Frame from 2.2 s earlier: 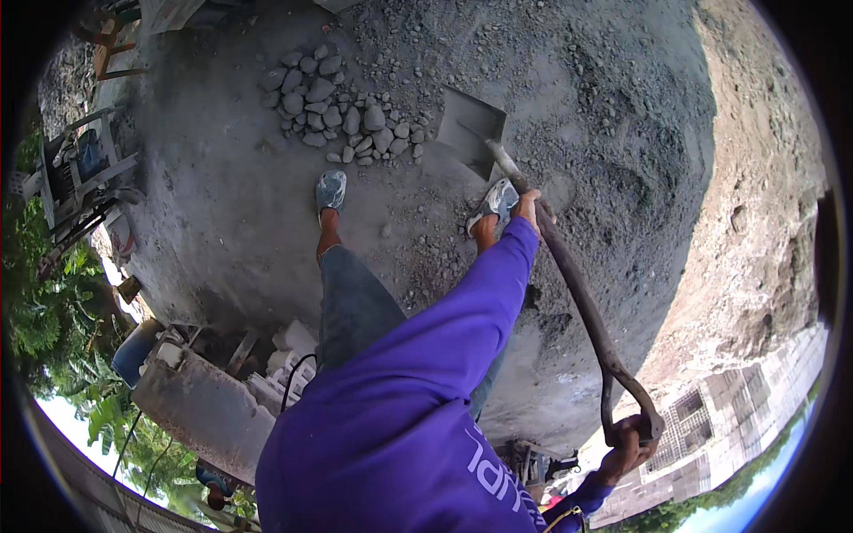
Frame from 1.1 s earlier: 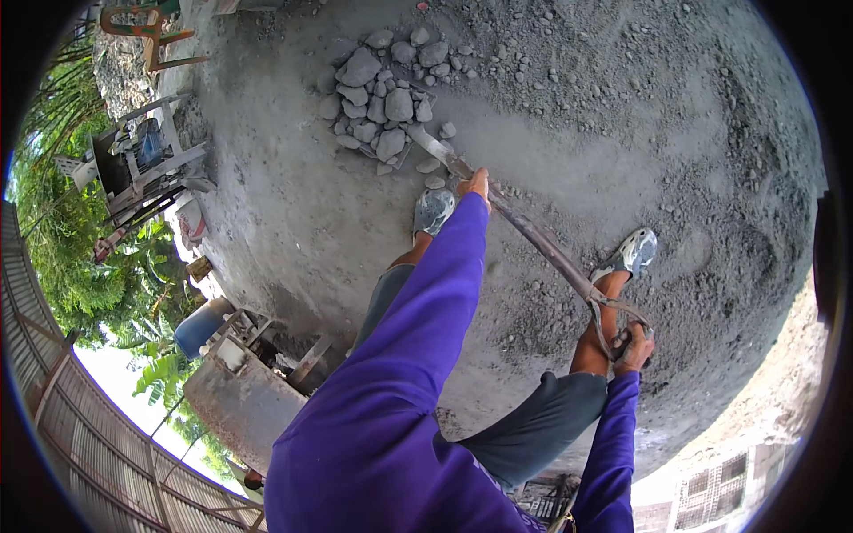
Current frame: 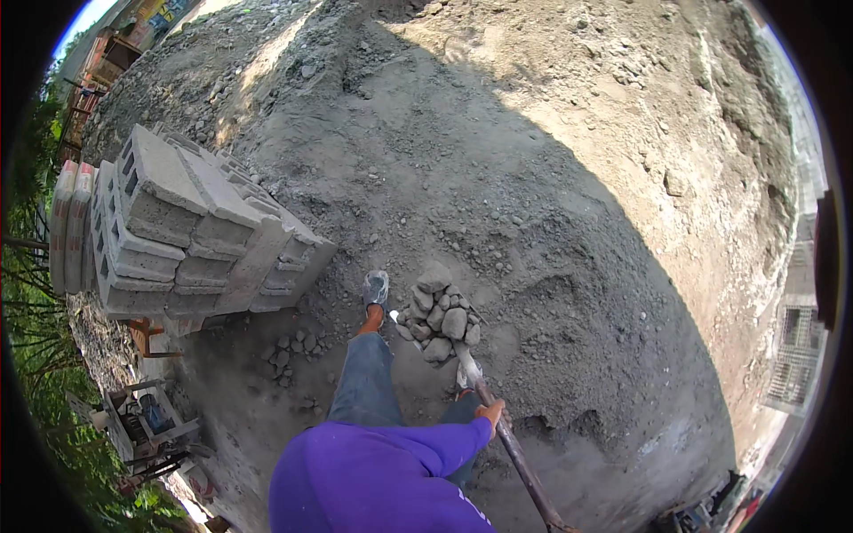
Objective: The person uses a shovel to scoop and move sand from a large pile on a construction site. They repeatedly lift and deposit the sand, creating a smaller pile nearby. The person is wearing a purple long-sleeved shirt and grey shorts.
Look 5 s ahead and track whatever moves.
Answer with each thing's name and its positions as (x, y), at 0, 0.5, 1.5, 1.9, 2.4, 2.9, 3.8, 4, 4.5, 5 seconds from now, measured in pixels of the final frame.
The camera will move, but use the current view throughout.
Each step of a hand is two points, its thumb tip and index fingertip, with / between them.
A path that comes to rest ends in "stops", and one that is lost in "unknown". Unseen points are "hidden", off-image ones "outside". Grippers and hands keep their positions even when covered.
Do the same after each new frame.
metal shovel with D-handle: (490, 402) (359, 122) (348, 318) (311, 386) (259, 416) (280, 437) (259, 399) (270, 418) (274, 447) (287, 461)
pile of grey stones: (437, 317) (305, 67) (294, 358) (294, 358) (294, 358) (290, 370) (303, 349) (308, 353) (320, 380) (325, 389)
left hand: (504, 403)/(502, 407) (368, 106)/(372, 117) (391, 265)/(408, 264) (326, 351)/(337, 355) (266, 392)/(274, 396) (304, 413)/(316, 422) (272, 374)/(278, 383) (291, 401)/(289, 403) (299, 440)/(294, 434) (315, 449)/(308, 437)
right hand: outside (455, 217)/(459, 220) (245, 475)/(245, 408) (276, 426)/(307, 395) (252, 438)/(256, 441) (252, 472)/(260, 486) (263, 439)/(267, 448) (274, 479)/(274, 486) (279, 532)/outside outside

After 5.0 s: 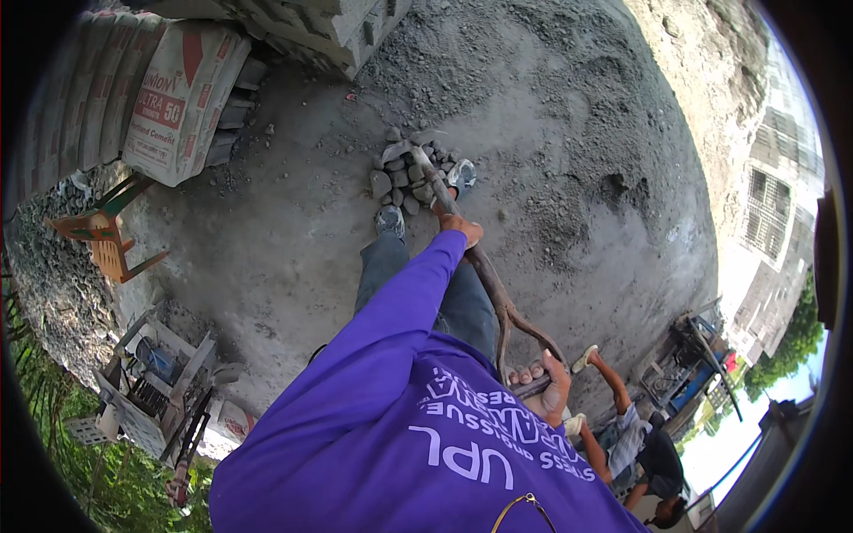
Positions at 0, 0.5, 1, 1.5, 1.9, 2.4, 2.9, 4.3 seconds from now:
metal shovel with D-handle: (467, 243) (499, 214) (558, 154) (602, 130) (597, 123) (501, 152) (517, 175) hidden
pile of grey stones: (407, 173) (409, 172) (414, 164) (418, 162) (418, 162) (398, 183) (391, 197) hidden
left hand: (474, 220)/(443, 218) (491, 191)/(473, 196) (507, 133)/(498, 142) (562, 110)/(563, 116) (582, 113)/(582, 121) (472, 156)/(474, 158) (482, 176)/(481, 181) unknown
right hand: (550, 351)/(548, 365) (596, 296)/(613, 285) (685, 201)/(670, 186) (722, 193)/(725, 186) (717, 134)/(721, 140) (592, 109)/(593, 107) (616, 147)/(616, 145) unknown

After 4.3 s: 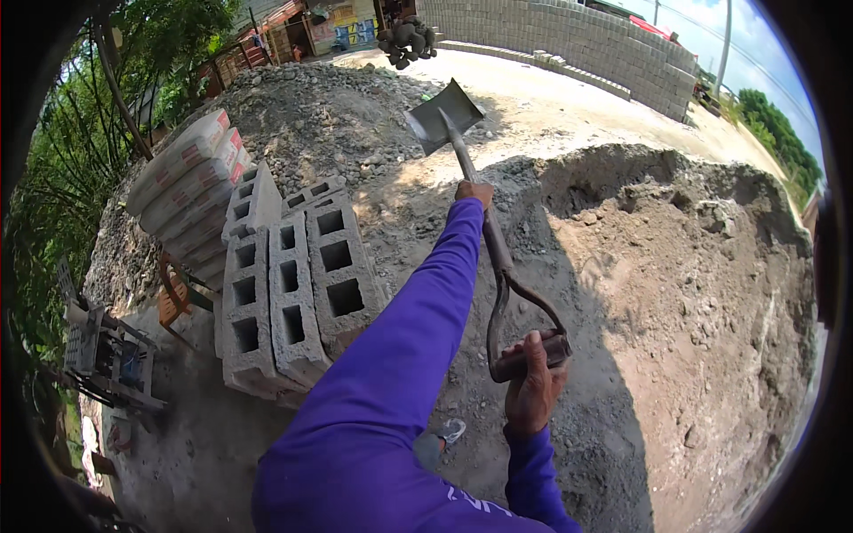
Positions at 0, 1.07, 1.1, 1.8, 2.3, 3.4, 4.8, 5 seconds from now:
metal shovel with D-handle: (482, 213) outside outside (248, 514) (238, 510) (200, 485) (225, 477) (214, 495)
pile of grey stones: (407, 41) (248, 511) (248, 511) (210, 488) (232, 491) (265, 483) stops
left hand: (485, 187)/(478, 194) (415, 503)/(418, 503) (406, 502)/(408, 502) (285, 491)/(293, 494) (266, 484)/(271, 489) (231, 473)/(237, 475) (253, 458)/(263, 461) (246, 482)/(255, 488)
right hand: (539, 333)/(544, 335) outside outside outside/(201, 516) outside/(192, 523) (174, 532)/(161, 504) (192, 513)/(187, 490) (177, 528)/(175, 504)

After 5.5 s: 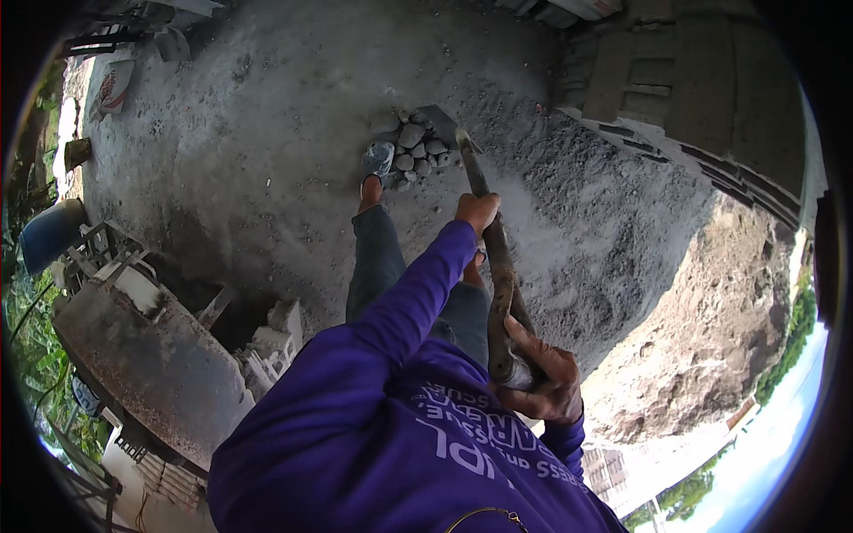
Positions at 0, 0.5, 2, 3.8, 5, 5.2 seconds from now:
metal shovel with D-handle: (492, 233) (555, 274) (373, 159) (801, 210) (570, 274) (583, 256)
pile of grey stones: (416, 147) (439, 153) (275, 59) hidden hidden hidden
left hand: (494, 199)/(485, 205) (536, 224)/(527, 224) (353, 118)/(340, 128) (795, 196)/(786, 187) (690, 239)/(666, 262) (621, 160)/(586, 179)
right hand: (498, 383)/(505, 330) (581, 379)/(599, 351) (464, 257)/(463, 261) (774, 301)/(769, 292) (589, 290)/(582, 291) (571, 253)/(563, 255)

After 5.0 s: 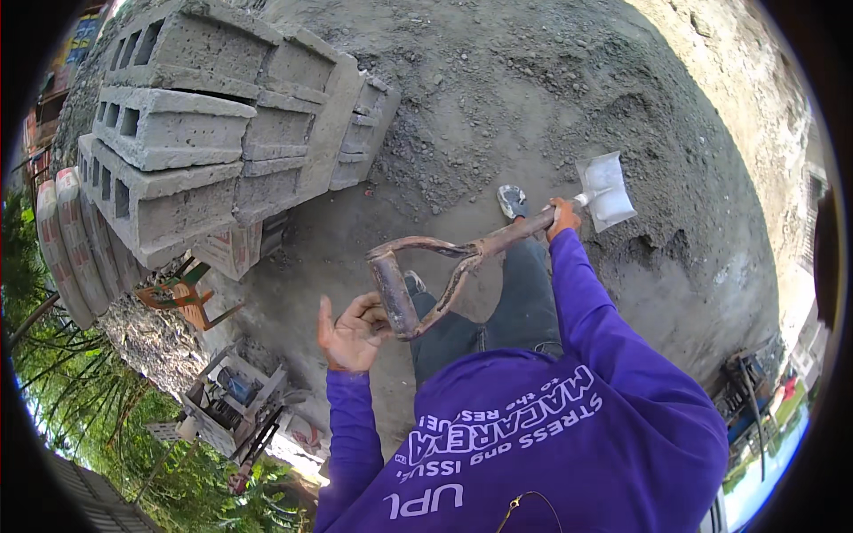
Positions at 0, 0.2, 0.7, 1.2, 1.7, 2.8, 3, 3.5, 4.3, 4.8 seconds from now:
metal shovel with D-handle: (520, 229) (456, 271) (376, 325) (454, 209) (433, 272) (420, 222) (441, 249) (418, 208) (462, 230) (462, 159)
left hand: (336, 290)/(386, 286) (309, 338)/(338, 337) (298, 434)/(315, 434) (387, 286)/(399, 291) (338, 345)/(348, 352) (363, 306)/(371, 310) (361, 339)/(369, 342) (372, 316)/(389, 317) (378, 352)/(389, 362) (379, 259)/(388, 262)
right hand: (552, 202)/(554, 206) (490, 231)/(495, 234) (361, 334)/(366, 340) (458, 179)/(461, 184) (445, 251)/(447, 258) (432, 183)/(434, 188) (460, 209)/(460, 216) (420, 194)/(422, 201) (455, 222)/(459, 225) (455, 152)/(455, 157)

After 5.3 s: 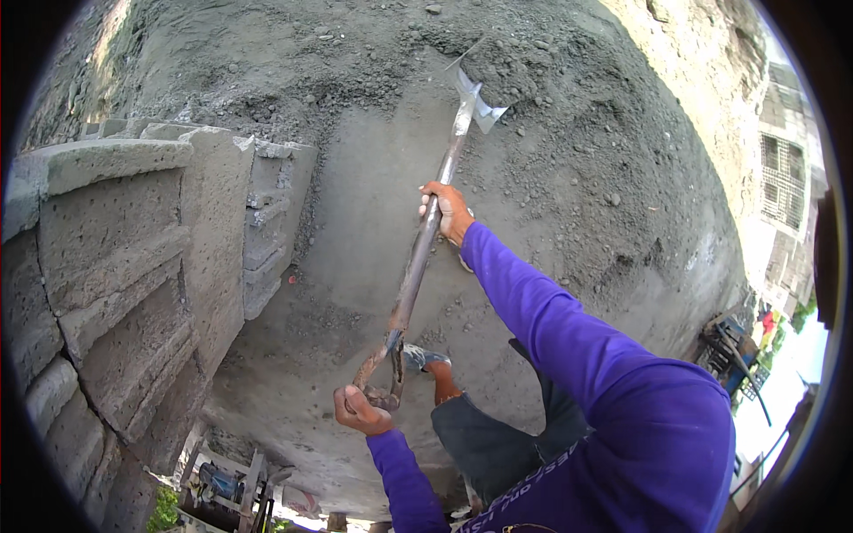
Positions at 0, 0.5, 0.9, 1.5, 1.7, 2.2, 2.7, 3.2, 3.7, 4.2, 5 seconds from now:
metal shovel with D-handle: (431, 224) (401, 313) (456, 224) (507, 308) (419, 339) (400, 322) (366, 251) (426, 228) (435, 201) (462, 253) (478, 264)
left hand: (349, 388)/(359, 390) (314, 475)/(335, 475) (379, 377)/(393, 374) (395, 466)/(405, 461) (392, 490)/(408, 485) (404, 452)/(421, 458) (350, 371)/(368, 376) (391, 373)/(435, 387) (429, 171)/(429, 183) (464, 233)/(453, 236) (473, 269)/(466, 271)
right hand: (427, 189)/(429, 191) (386, 307)/(387, 311) (447, 211)/(449, 215) (486, 284)/(490, 286) (404, 324)/(411, 323) (400, 357)/(408, 357) (358, 265)/(365, 266) (461, 293)/(439, 315) (551, 371)/(526, 349) (518, 419)/(510, 411) (541, 376)/(535, 376)

